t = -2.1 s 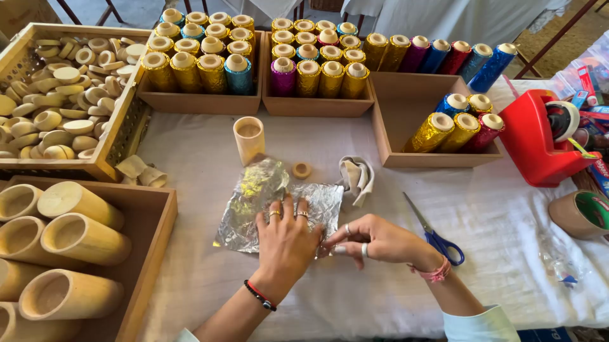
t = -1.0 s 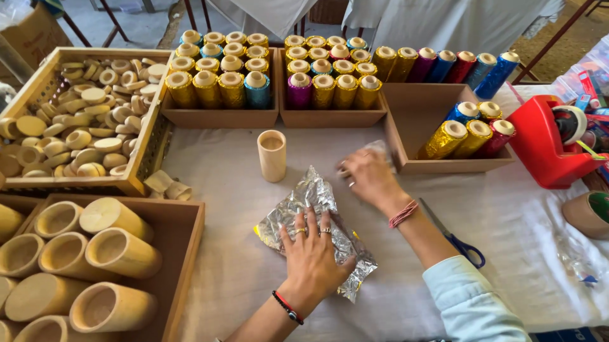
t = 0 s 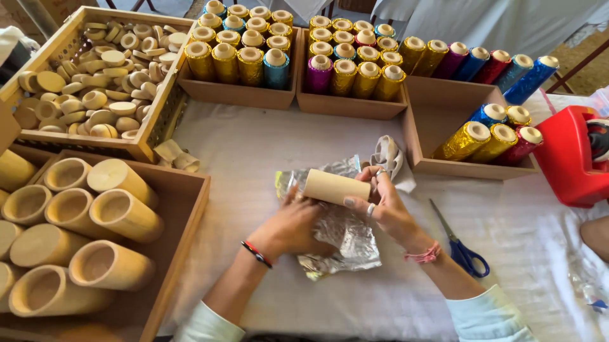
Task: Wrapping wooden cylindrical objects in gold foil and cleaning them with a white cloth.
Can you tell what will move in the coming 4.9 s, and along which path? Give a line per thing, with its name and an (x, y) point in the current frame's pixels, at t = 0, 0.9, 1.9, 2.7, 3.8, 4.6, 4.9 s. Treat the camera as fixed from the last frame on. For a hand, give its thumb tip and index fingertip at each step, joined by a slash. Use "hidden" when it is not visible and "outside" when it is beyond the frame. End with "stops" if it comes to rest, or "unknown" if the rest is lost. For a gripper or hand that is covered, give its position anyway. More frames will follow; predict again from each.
wooden cylinder: (337, 188) (337, 205) (334, 219) (339, 229) (325, 217) (341, 219) (340, 214)
gold and silver foil sheet: (331, 220) (334, 214) (331, 196) (335, 199) (331, 194) (337, 198) (338, 196)
left hand: (330, 255)/(330, 203) (317, 256)/(323, 195) (339, 284)/(341, 238) (322, 263)/(316, 256) (295, 203)/(297, 192) (325, 238)/(330, 207) (323, 228)/(329, 199)
right hand: (352, 200)/(360, 179) (353, 227)/(348, 195) (350, 240)/(342, 206) (357, 247)/(345, 215) (346, 215)/(339, 208) (369, 189)/(349, 194) (381, 177)/(380, 172)

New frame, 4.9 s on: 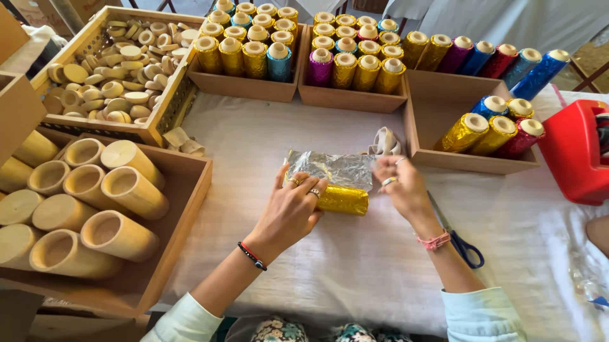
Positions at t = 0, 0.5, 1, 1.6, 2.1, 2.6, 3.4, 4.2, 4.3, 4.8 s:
wooden cylinder: (335, 199) (336, 195) (336, 196) (336, 195) (333, 192) (331, 196) (331, 193) (339, 184) (334, 179) (340, 185)
gold and silver foil sheet: (333, 181) (334, 177) (332, 182) (334, 187) (331, 190) (331, 194) (331, 193) (339, 184) (334, 179) (338, 185)
left hand: (318, 211)/(324, 183) (319, 208)/(322, 180) (320, 210)/(322, 180) (323, 209)/(321, 179) (313, 192)/(289, 131) (318, 187)/(321, 180) (320, 214)/(324, 176) (330, 200)/(329, 164) (330, 199)/(323, 161) (340, 211)/(329, 172)
right hand: (377, 164)/(378, 160) (358, 171)/(360, 164) (342, 178)/(342, 172) (348, 188)/(343, 182) (344, 207)/(341, 185) (342, 198)/(337, 181) (340, 210)/(340, 181) (338, 203)/(352, 172) (338, 197)/(371, 163) (345, 203)/(378, 185)

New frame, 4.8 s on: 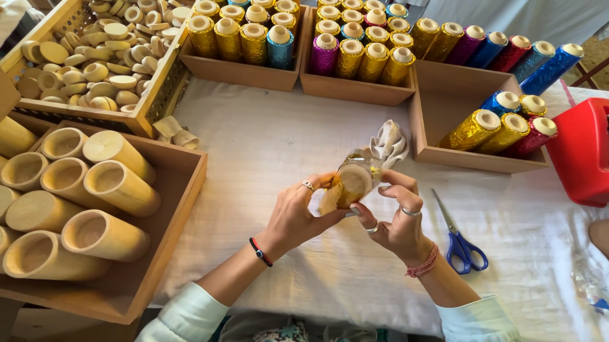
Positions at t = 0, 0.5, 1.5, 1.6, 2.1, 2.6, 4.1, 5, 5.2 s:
wooden cylinder: (347, 186) (342, 195) (341, 200) (340, 200) (343, 203) (347, 196) (361, 195) (366, 188) (366, 187)
gold and silver foil sheet: (345, 186) (343, 189) (343, 196) (342, 196) (343, 200) (349, 191) (361, 194) (366, 187) (366, 185)
left hand: (346, 213)/(336, 173) (349, 215)/(333, 178) (354, 222)/(338, 183) (356, 223)/(330, 174) (342, 188)/(346, 166) (348, 207)/(351, 193) (356, 192)/(361, 184) (367, 189)/(371, 179) (363, 188)/(364, 176)
right hand: (352, 206)/(389, 188) (354, 194)/(363, 182) (345, 203)/(360, 196) (346, 202)/(359, 197) (345, 203)/(359, 197) (348, 203)/(362, 193) (372, 200)/(374, 190) (375, 196)/(377, 174) (379, 192)/(392, 161)

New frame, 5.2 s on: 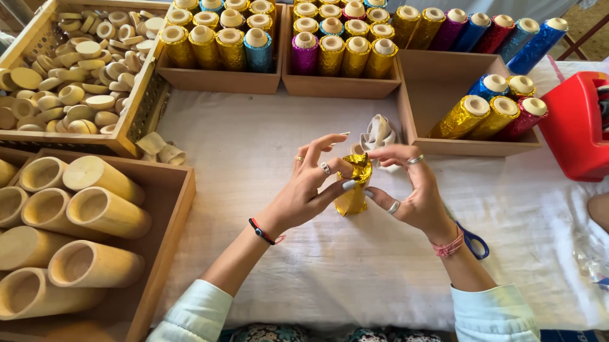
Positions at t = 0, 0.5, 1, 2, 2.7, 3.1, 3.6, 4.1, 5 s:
wooden cylinder: (353, 187) (350, 189) (354, 187) (381, 168) (360, 184) (357, 182) stops
gold and silver foil sheet: (353, 185) (350, 188) (354, 187) (381, 168) (358, 187) (357, 182) (359, 181) (360, 177) (357, 174)
left hand: (351, 188)/(351, 176) (346, 158)/(351, 150) (359, 164)/(357, 154) (326, 170)/(340, 146) (344, 167)/(349, 138) (354, 182)/(361, 157) (354, 176)/(363, 161) (352, 179)/(360, 158) (356, 177)/(363, 154)
right hand: (367, 192)/(377, 159) (368, 189)/(367, 173) (376, 190)/(383, 151) (383, 192)/(388, 148) (356, 201)/(359, 169) (350, 200)/(356, 168) (367, 179)/(369, 163) (389, 173)/(384, 162) (371, 181)/(371, 175)

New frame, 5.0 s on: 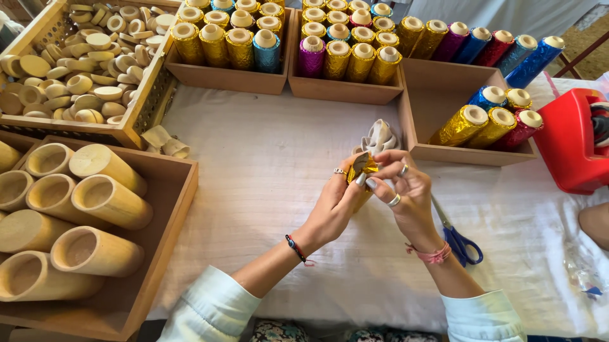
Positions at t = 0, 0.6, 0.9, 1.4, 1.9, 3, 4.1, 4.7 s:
left hand: (359, 180)/(367, 158) (354, 174)/(370, 150) (358, 177)/(365, 150) (356, 172)/(352, 164) (366, 185)/(364, 172) (358, 175)/(358, 174) (362, 202)/(353, 185) (365, 202)/(359, 183)
right hand: (374, 184)/(374, 178) (377, 181)/(372, 161) (377, 175)/(385, 157) (377, 178)/(371, 171) (379, 180)/(373, 156) (374, 178)/(375, 171) (495, 167)/(456, 151) outside

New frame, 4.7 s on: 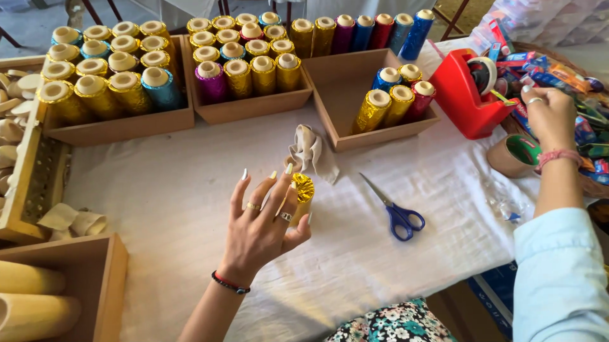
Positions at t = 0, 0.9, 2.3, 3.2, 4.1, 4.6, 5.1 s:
wooden cylinder: (298, 199) (297, 195) (295, 192) (281, 204) (275, 204) (278, 208) (283, 210)
gold and silver foil sheet: (299, 197) (298, 192) (296, 190) (281, 203) (275, 204) (278, 208) (283, 209)
piece of clear tape: hidden (504, 87) hidden (299, 173) (282, 176) (283, 180) hidden
left hand: (302, 213)/(291, 196) (300, 211)/(292, 190) (299, 208)/(291, 185) (294, 219)/(279, 189) (276, 214)/(276, 184) (277, 218)/(275, 188) (288, 221)/(253, 171)
right hand: (530, 89)/(530, 94) (517, 88)/(517, 88) (396, 140)/(407, 123) (301, 176)/(306, 159) (292, 181)/(297, 160) (296, 182)/(308, 165) (302, 174)/(314, 175)

